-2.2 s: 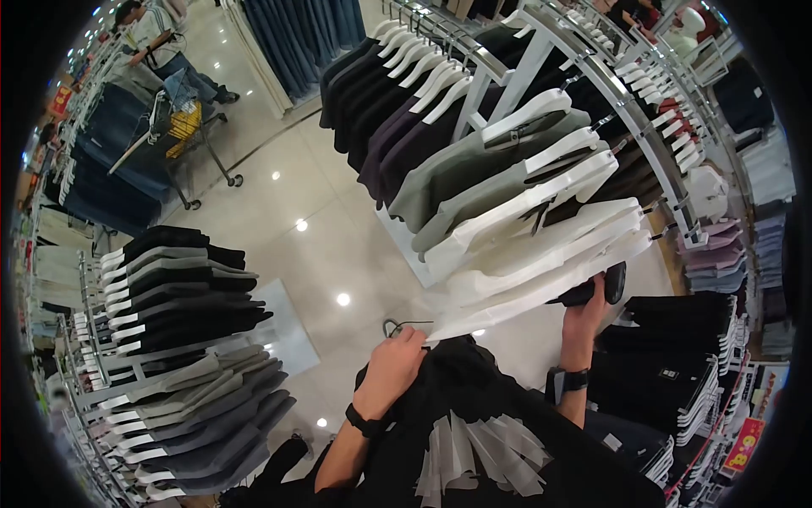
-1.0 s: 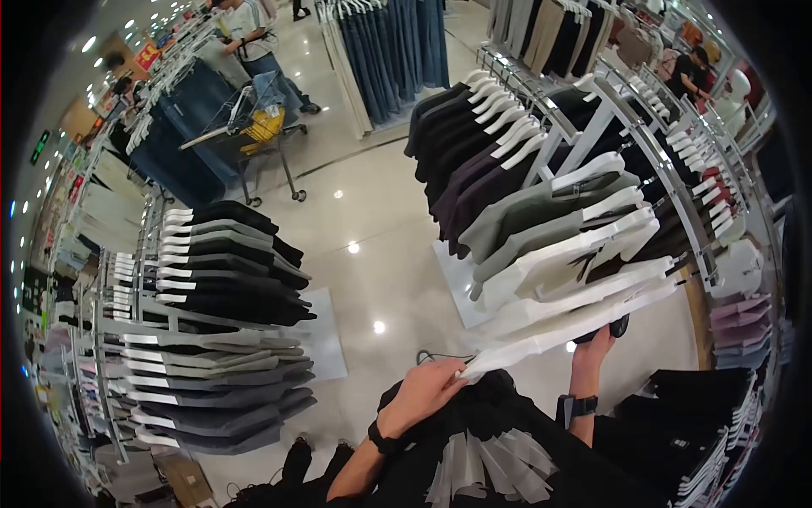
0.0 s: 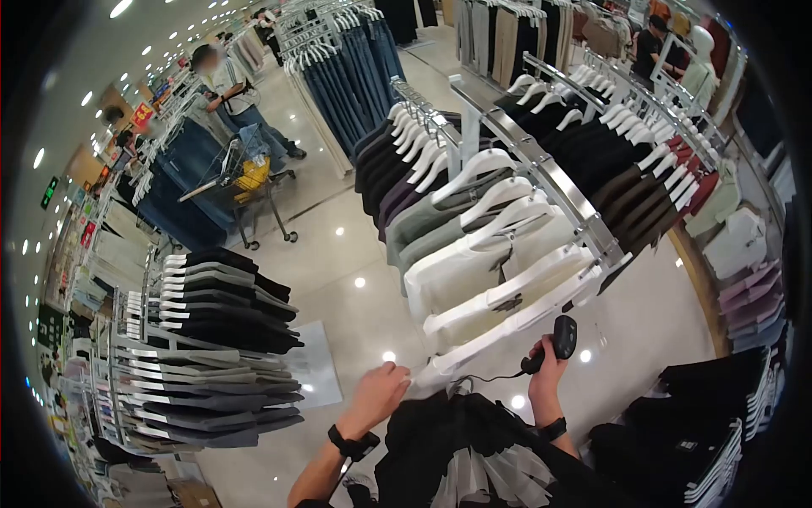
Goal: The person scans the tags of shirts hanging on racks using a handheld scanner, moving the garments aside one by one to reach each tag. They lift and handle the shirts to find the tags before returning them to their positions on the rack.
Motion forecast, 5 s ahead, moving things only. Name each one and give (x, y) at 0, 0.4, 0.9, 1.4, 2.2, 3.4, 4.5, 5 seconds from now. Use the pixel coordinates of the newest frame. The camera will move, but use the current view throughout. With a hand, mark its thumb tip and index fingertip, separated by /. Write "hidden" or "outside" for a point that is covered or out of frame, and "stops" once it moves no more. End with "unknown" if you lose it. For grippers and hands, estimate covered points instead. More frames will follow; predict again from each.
black handheld barcode scanner: (562, 339) (575, 343) (558, 350) (548, 368) (508, 362) (598, 156) (606, 157) (605, 155)
white shirt on hanger: (501, 333) (514, 324) (514, 324) (531, 336) (543, 334) (470, 260) stops
white shirt on hanger: (497, 301) (497, 301) (497, 301) (529, 324) (533, 316) (459, 240) stops
gray-green shirt on hanger: (444, 239) (444, 239) (444, 239) (444, 239) (444, 239) (474, 247) (509, 259) (507, 261)
left hand: (406, 384)/(406, 374) (426, 301)/(417, 270) (437, 299)/(437, 267) (468, 348)/(473, 332) (430, 347)/(446, 338) (414, 278)/(420, 252) (487, 349)/(496, 301) (457, 332)/(474, 296)
right hand: (543, 337)/(545, 337) (558, 338)/(559, 337) (541, 342)/(540, 343) (530, 349)/(536, 348) (495, 351)/(527, 342) (590, 179)/(604, 164) (588, 175)/(602, 173) (584, 172)/(601, 171)

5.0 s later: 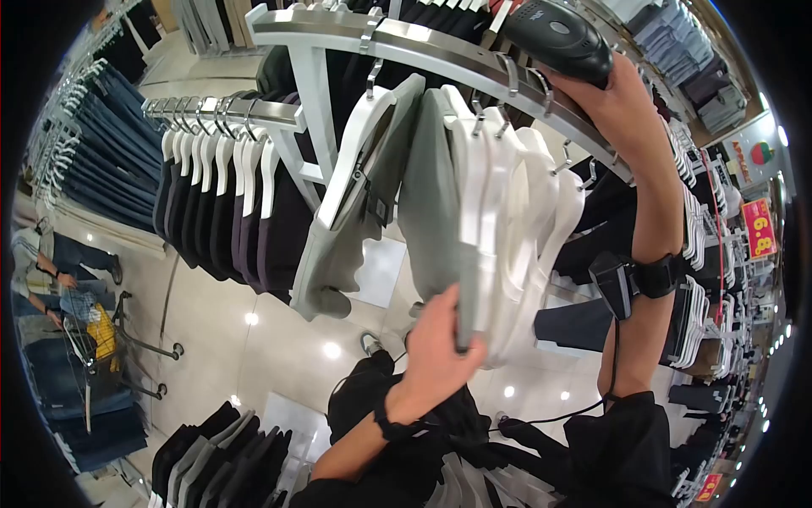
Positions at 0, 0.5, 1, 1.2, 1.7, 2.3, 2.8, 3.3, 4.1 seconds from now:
black handheld barcode scanner: (561, 42) (652, 333) (708, 254) (718, 235) (405, 376) (503, 345) (533, 356) (440, 374) (475, 360)
white shirt on hanger: (548, 248) (548, 248) (548, 248) (548, 248) (548, 248) (546, 260) (557, 256) (544, 267) (544, 267)
white shirt on hanger: (523, 235) (523, 235) (523, 235) (523, 235) (523, 235) (514, 247) (536, 240) (515, 251) (515, 251)
white shirt on hanger: (495, 229) (495, 229) (495, 229) (495, 229) (495, 229) (436, 258) (455, 261) (476, 258) (476, 258)
gray-green shirt on hanger: (438, 216) (378, 249) (377, 248) (380, 245) (406, 232) (362, 266) (349, 267) (389, 277) (416, 255)
gray-green shirt on hanger: (345, 229) (345, 229) (345, 229) (345, 229) (345, 229) (345, 229) (345, 229) (345, 229) (340, 258)
left hand: (471, 335)/(455, 287) (337, 328)/(329, 296) (332, 334)/(330, 320) (332, 332)/(329, 320) (401, 337)/(387, 305) (319, 317)/(314, 294) (280, 318)/(283, 299) (413, 372)/(411, 353) (315, 309)/(314, 303)
right hand: (547, 71)/(548, 60) (612, 274)/(620, 226) (686, 205)/(694, 199) (686, 217)/(679, 215) (397, 389)/(383, 339) (464, 342)/(492, 285) (507, 346)/(533, 293) (410, 381)/(415, 326) (435, 366)/(450, 327)

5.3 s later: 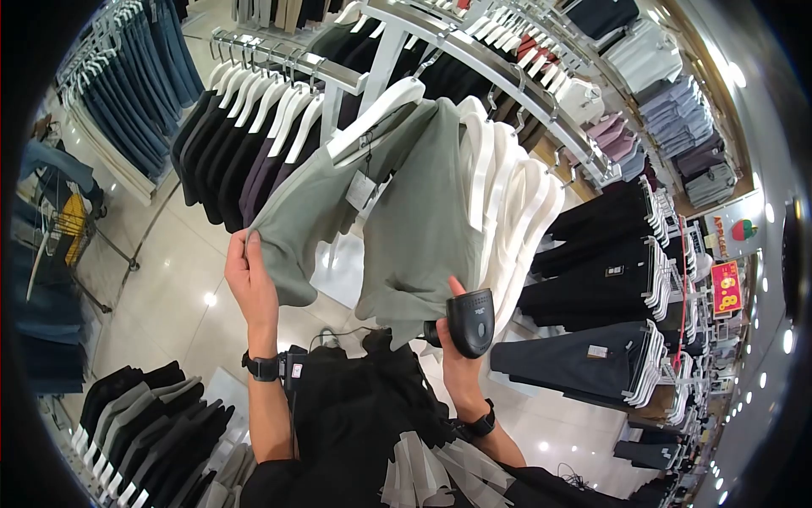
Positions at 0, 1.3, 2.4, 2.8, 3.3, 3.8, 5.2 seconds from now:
black handheld barcode scanner: (469, 323) (425, 316) (476, 307) (455, 287) (424, 294) (463, 330) (431, 340)
white shirt on hanger: (490, 222) (490, 222) (490, 222) (470, 200) (455, 198) (457, 214) (466, 224)
gray-green shirt on hanger: (419, 222) (420, 215) (432, 208) (424, 201) (385, 191) (365, 178) (424, 226)
gray-green shirt on hanger: (311, 210) (373, 208) (357, 181) stops
left hand: (252, 232)/(263, 240) (373, 305)/(363, 270) (409, 269)/(402, 230) (407, 264)/(397, 227) (349, 233)/(352, 210) (298, 207)/(298, 200) (369, 314)/(384, 305)
right hand: (432, 320)/(451, 286) (388, 324)/(400, 285) (441, 317)/(456, 276) (424, 294)/(440, 250) (400, 291)/(439, 262) (431, 312)/(485, 299) (403, 325)/(462, 301)

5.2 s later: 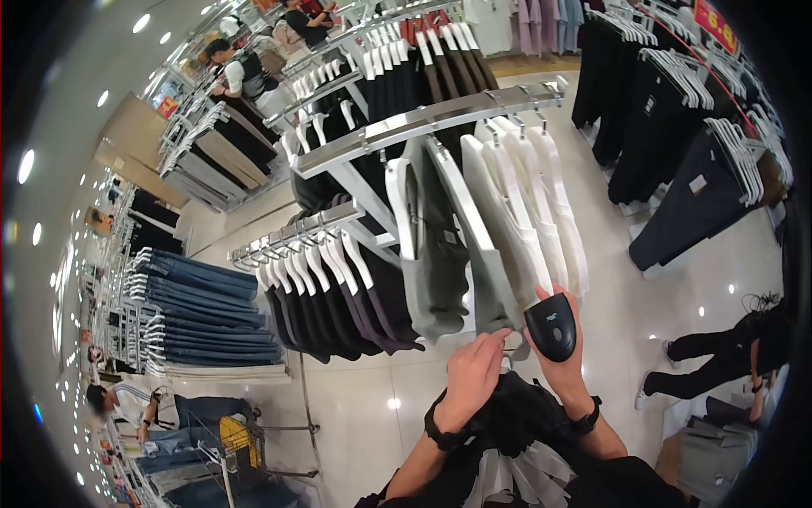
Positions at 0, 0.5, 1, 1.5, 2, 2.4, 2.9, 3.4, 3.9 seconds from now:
black handheld barcode scanner: (552, 328) (466, 366) (366, 332) (367, 330) (399, 326) (402, 327) (348, 349) (359, 343) (385, 337)
white shirt on hanger: (542, 222) (532, 241) stops
white shirt on hanger: (510, 229) (498, 241) stops
gray-green shirt on hanger: (485, 260) (451, 261) stops
dark purple shirt on hanger: (388, 302) (384, 302) (382, 297) (383, 297) (385, 289) (383, 291) (373, 300) (370, 299) (386, 293)
dark purple shirt on hanger: (370, 311) (370, 311) (369, 304) (348, 305) (347, 314) (348, 317) (346, 314) (372, 302) (385, 299)
dark purple shirt on hanger: (359, 315) (359, 315) (357, 298) (337, 303) (326, 314) (324, 315) (339, 316) (340, 316) (331, 312)
left hand: (500, 344)/(504, 330) (378, 331)/(358, 313) (367, 311)/(344, 289) (341, 319)/(325, 293) (330, 332)/(320, 309) (329, 335)/(323, 313) (336, 335)/(337, 318) (325, 336)/(327, 321) (304, 330)/(304, 319)
right hand: (527, 333)/(551, 284) (437, 359)/(439, 320) (347, 345)/(363, 314) (346, 336)/(363, 314) (375, 327)/(390, 306) (379, 326)/(394, 307) (331, 358)/(341, 330) (365, 358)/(362, 325) (384, 347)/(389, 325)

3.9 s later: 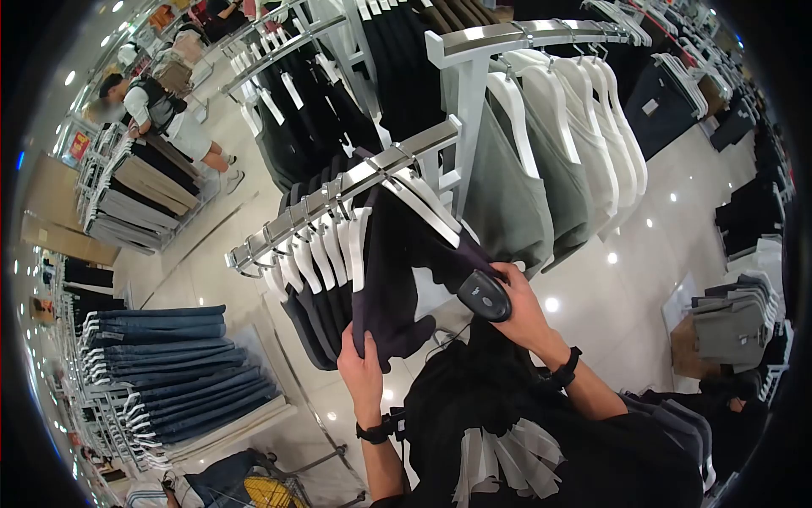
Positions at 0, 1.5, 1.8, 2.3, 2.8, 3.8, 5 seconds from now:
black handheld barcode scanner: (483, 296) (455, 321) (462, 318) (462, 336) (399, 331) (498, 290) (450, 335)
dark purple shirt on hanger: (467, 244) (445, 255) (449, 256) (449, 256) (449, 256) (467, 243) (450, 260)
dark purple shirt on hanger: (452, 257) (429, 271) (432, 270) (436, 271) (436, 271) (459, 251) (437, 270)
dark purple shirt on hanger: (384, 298) (412, 282) (409, 282) (424, 274) (398, 278) (449, 257) (421, 277)
black shirt on hanger: (348, 305) (348, 305) (348, 305) (407, 271) (371, 277) (403, 303) (423, 294)
black shirt on hanger: (335, 312) (335, 312) (335, 312) (335, 312) (335, 312) (335, 312) (404, 302)
left hand: (367, 332)/(357, 320) (439, 324)/(414, 295) (424, 324)/(390, 302) (436, 312)/(401, 291) (396, 299)/(369, 277) (355, 343)/(352, 337) (401, 330)/(393, 304)
right hand: (486, 308)/(484, 279) (463, 338)/(450, 302) (467, 338)/(454, 303) (455, 365)/(436, 305) (383, 357)/(389, 297) (475, 296)/(467, 276) (425, 354)/(424, 324)

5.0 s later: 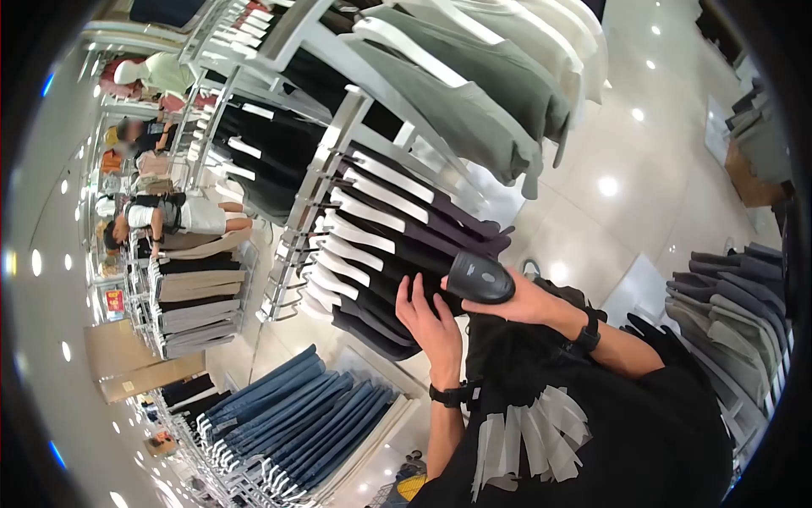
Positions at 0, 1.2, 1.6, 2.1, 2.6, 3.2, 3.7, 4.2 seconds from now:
black handheld barcode scanner: (481, 279) (465, 286) (506, 251) (498, 251) (494, 252) (494, 266) (477, 288) (443, 331)
black shirt on hanger: (421, 258) (425, 254) (433, 242) (432, 242) (431, 244) (430, 251) (424, 254) (424, 254)
black shirt on hanger: (406, 276) (414, 275) (430, 264) (431, 264) (430, 266) (430, 272) (416, 277) (410, 278)
black shirt on hanger: (387, 292) (395, 295) (406, 317) (406, 320) (409, 322) (408, 320) (393, 301) (393, 301)
left hand: (439, 295)/(419, 275) (417, 306)/(386, 296) (402, 349)/(386, 332) (403, 358)/(391, 336) (407, 357)/(398, 344) (419, 358)/(411, 355) (441, 325)/(412, 308) (419, 328)/(389, 314)
right hand: (462, 310)/(452, 281) (454, 312)/(454, 281) (484, 279)/(476, 260) (476, 281)/(474, 254) (472, 281)/(474, 257) (474, 300)/(471, 270) (465, 313)/(464, 283) (444, 357)/(441, 335)

